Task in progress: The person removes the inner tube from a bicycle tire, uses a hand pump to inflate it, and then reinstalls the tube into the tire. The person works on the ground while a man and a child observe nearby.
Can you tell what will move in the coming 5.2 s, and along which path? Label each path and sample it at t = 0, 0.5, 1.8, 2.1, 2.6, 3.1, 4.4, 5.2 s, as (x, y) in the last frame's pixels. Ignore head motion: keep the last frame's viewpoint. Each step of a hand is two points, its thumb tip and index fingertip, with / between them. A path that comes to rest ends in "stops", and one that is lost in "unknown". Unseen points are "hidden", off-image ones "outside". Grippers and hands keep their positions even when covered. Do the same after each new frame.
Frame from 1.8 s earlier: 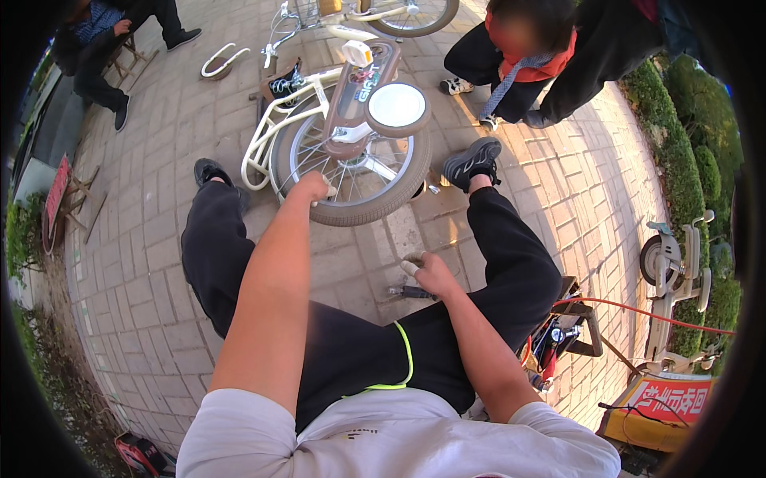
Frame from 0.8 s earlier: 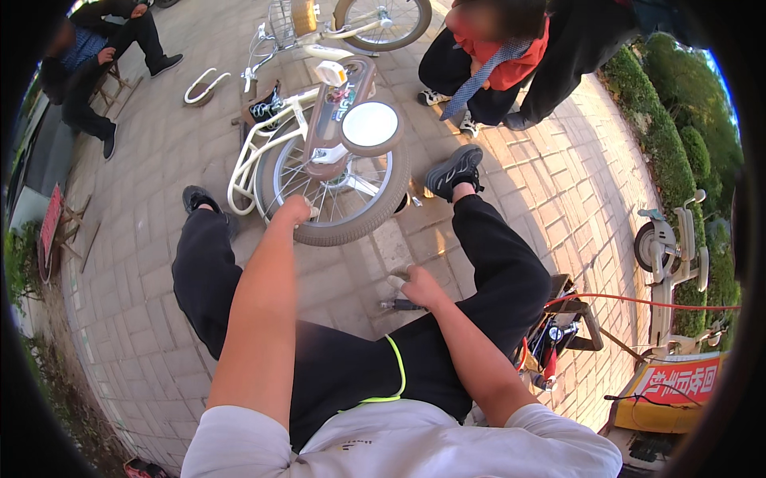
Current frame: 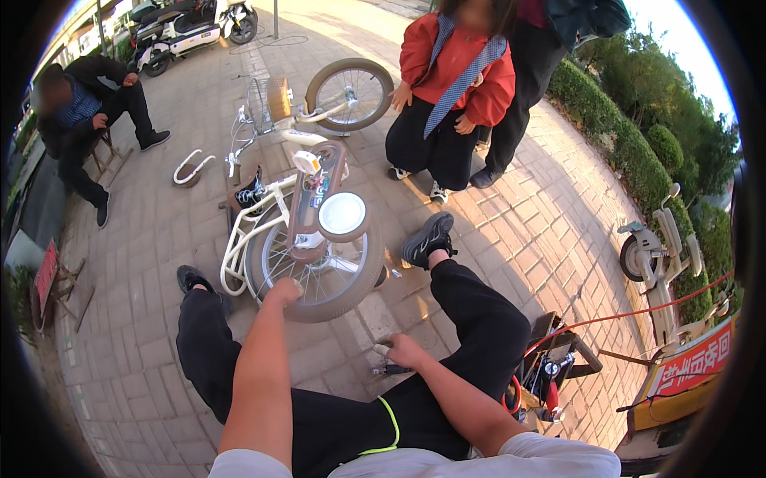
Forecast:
white children's bicycle with training wheels: (304, 185) (304, 185) (293, 186) (293, 182) (304, 173) (318, 159) (323, 131) (375, 202)
left hand: (302, 292)/(299, 294) (301, 292)/(297, 293) (243, 268)/(247, 270) (228, 270)/(235, 280) (224, 262)/(230, 276) (234, 250)/(234, 256) (340, 202)/(335, 200) (341, 247)/(333, 230)
right hand: (376, 348)/(380, 343) (376, 349)/(381, 344) (317, 279)/(320, 260) (316, 259)/(315, 247) (340, 246)/(345, 244) (380, 233)/(380, 226) (408, 231)/(415, 225) (469, 191)/(467, 185)

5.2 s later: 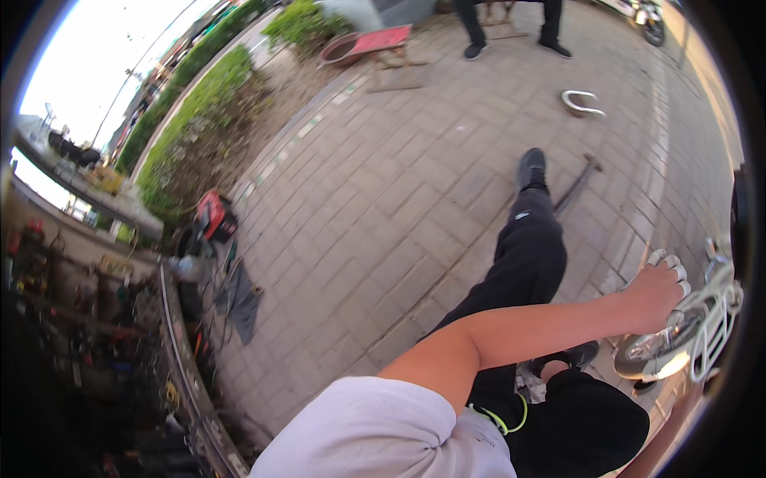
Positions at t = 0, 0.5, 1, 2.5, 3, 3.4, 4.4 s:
gray cloth with yellow trim: (239, 300) (239, 300) (239, 300) (239, 300) (241, 302) (198, 283) (104, 153)
left hand: (664, 311)/(673, 296) (389, 324)/(382, 318) (106, 409)/(112, 411) (276, 303)/(266, 300) (272, 299)/(265, 307) (157, 283)/(160, 283) (87, 150)/(92, 150)
right hand: (691, 376)/(694, 371) (640, 275)/(639, 272) (620, 229)/(614, 229) (586, 210)/(588, 221) (434, 195)/(442, 201) (504, 177)/(509, 172) (134, 158)/(132, 164)

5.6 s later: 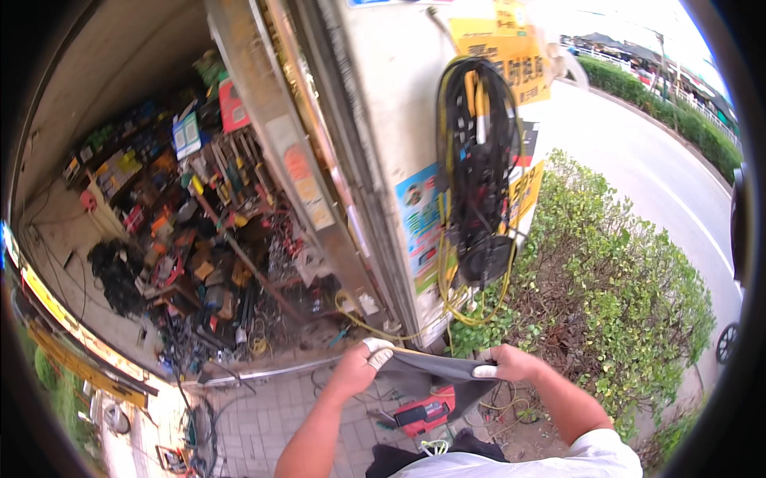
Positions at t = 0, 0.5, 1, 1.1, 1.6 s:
gray cloth with yellow trim: (433, 374) (466, 157) (515, 207) (511, 215) hidden
left hand: (392, 357)/(392, 352) (377, 79)/(369, 76) (492, 258)/(472, 236) (435, 355)/(425, 344) outside
right hand: (478, 372)/(482, 365) (503, 44)/(508, 46) (550, 256)/(554, 242) (530, 316)/(533, 305) (471, 391)/(472, 387)

